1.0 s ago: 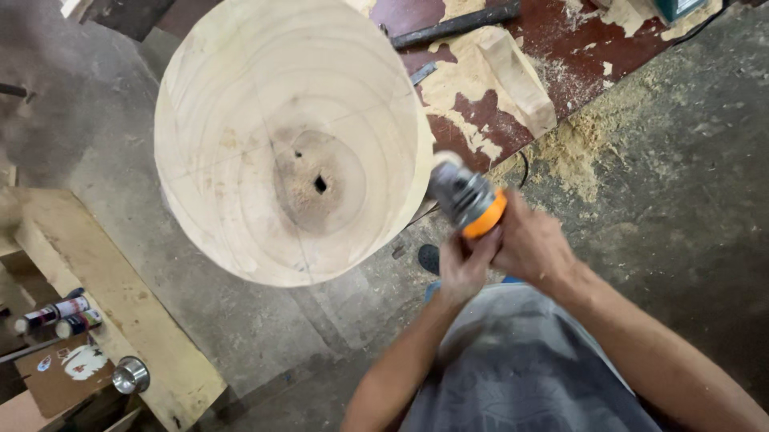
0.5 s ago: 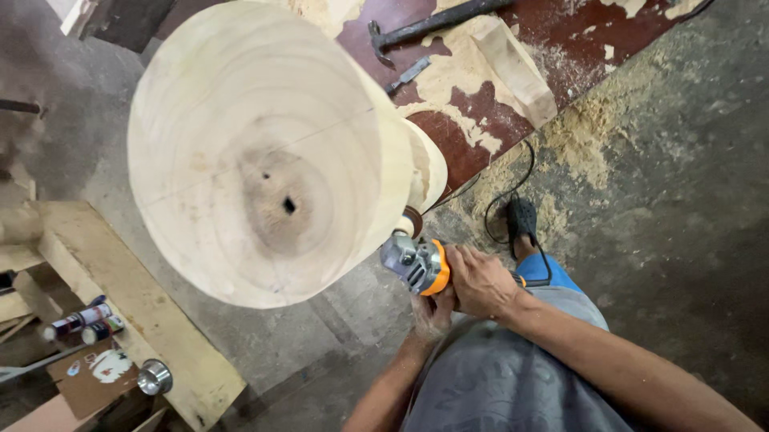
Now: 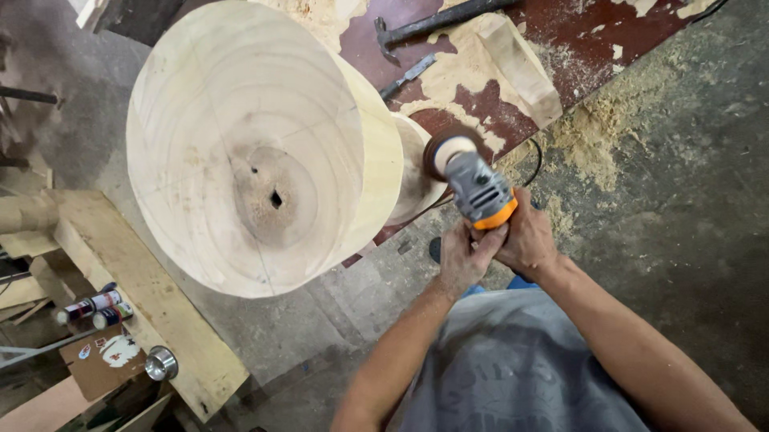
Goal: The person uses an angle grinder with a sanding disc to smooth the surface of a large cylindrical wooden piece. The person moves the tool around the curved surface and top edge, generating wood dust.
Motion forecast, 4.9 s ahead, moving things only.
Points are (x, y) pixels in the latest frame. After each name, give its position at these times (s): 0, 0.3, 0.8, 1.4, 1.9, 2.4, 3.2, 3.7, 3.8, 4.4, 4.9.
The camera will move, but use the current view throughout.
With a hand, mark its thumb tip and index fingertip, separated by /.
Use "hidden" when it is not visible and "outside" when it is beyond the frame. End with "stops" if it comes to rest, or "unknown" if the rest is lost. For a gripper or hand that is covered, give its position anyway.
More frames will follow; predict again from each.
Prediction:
orange and grey angle grinder: (490, 209) (436, 261) (482, 211) (453, 249) (481, 172) (450, 212) (444, 226) (479, 166) (486, 161) (448, 232) (481, 207)
left hand: (498, 234)/(494, 222) (450, 279)/(451, 267) (498, 230)/(495, 219) (471, 266)/(464, 244) (500, 191)/(495, 190) (477, 223)/(478, 222) (471, 232)/(461, 225) (500, 182)/(495, 189) (507, 182)/(496, 190) (468, 245)/(463, 233) (495, 231)/(491, 218)
right hand: (471, 230)/(510, 192) (459, 282)/(460, 252) (482, 241)/(498, 192) (469, 265)/(466, 226) (477, 197)/(494, 159) (480, 222)/(468, 191) (470, 233)/(458, 202) (475, 196)/(492, 149) (477, 191)/(493, 144) (472, 235)/(461, 211) (473, 231)/(490, 189)

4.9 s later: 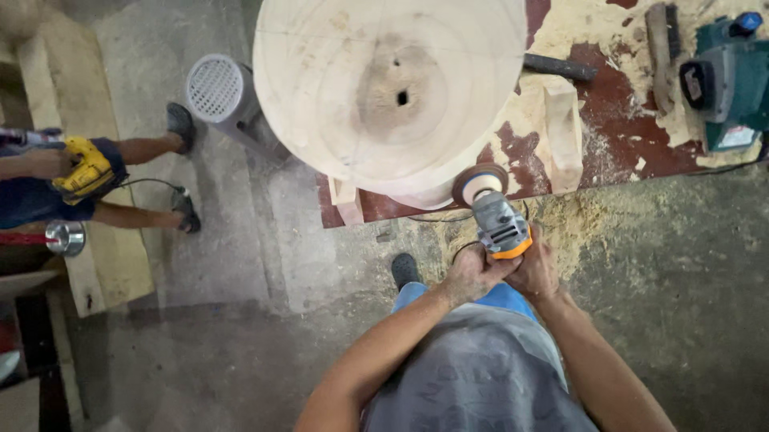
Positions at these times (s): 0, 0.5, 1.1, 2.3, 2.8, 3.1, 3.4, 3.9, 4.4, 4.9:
orange and grey angle grinder: (508, 240) (401, 241) (468, 256) (457, 264) (413, 231) (487, 243) (501, 241) (446, 240) (502, 245) (524, 236)
left hand: (515, 265)/(511, 253) (408, 267)/(417, 244) (467, 286)/(465, 273) (456, 290)/(458, 279) (412, 255)/(420, 246) (490, 267)/(491, 262) (497, 267)/(496, 263) (446, 262)/(450, 256) (502, 272)/(502, 270) (536, 258)/(533, 251)
right hand: (489, 257)/(521, 229) (410, 267)/(427, 232) (455, 263)/(489, 248) (442, 271)/(475, 246) (415, 259)/(439, 224) (464, 256)/(508, 240) (482, 254)/(521, 246) (461, 273)/(482, 242) (486, 266)/(525, 253) (511, 252)/(536, 218)

